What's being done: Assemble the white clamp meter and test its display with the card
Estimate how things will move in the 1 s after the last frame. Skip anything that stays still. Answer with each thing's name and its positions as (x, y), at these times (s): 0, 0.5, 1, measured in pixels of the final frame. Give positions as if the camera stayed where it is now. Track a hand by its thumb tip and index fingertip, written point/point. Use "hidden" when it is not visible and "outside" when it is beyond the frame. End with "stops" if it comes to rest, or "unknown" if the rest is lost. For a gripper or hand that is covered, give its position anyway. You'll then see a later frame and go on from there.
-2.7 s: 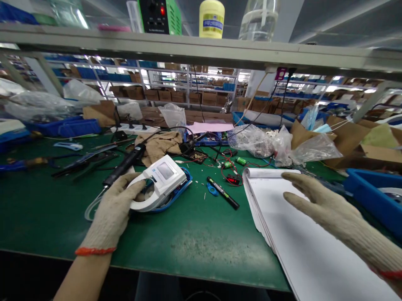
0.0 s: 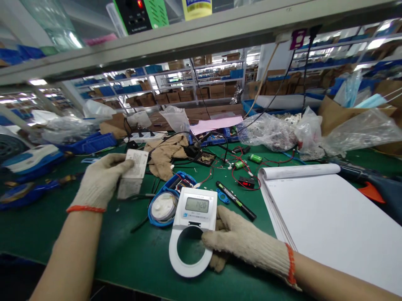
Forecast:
blue and white double card in plastic sleeve: (133, 175) (140, 161) (134, 162)
left hand: (138, 163)/(130, 158) (147, 137)/(144, 145) (138, 139)/(138, 146)

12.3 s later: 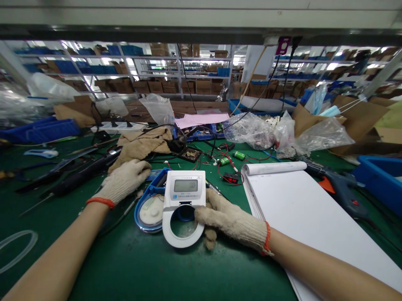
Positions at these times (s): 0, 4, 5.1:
white clamp meter housing with LCD: (185, 207) (192, 197) (192, 205)
left hand: (151, 168)/(150, 169) (142, 176)/(137, 168) unknown
right hand: (191, 212)/(188, 197) (203, 193)/(201, 198) (199, 210)/(197, 202)

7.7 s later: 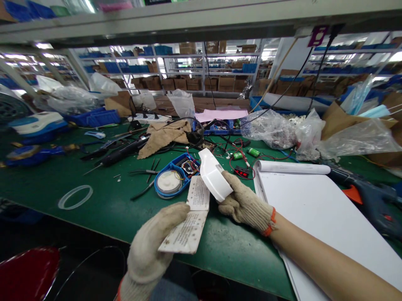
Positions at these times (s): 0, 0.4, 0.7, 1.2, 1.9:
white clamp meter housing with LCD: (214, 175) (214, 176) (213, 176) (205, 179) (205, 179)
right hand: (219, 169)/(219, 183) (219, 170)/(217, 183) (219, 171)/(215, 183) (213, 179)/(207, 184) (214, 180)/(205, 181)

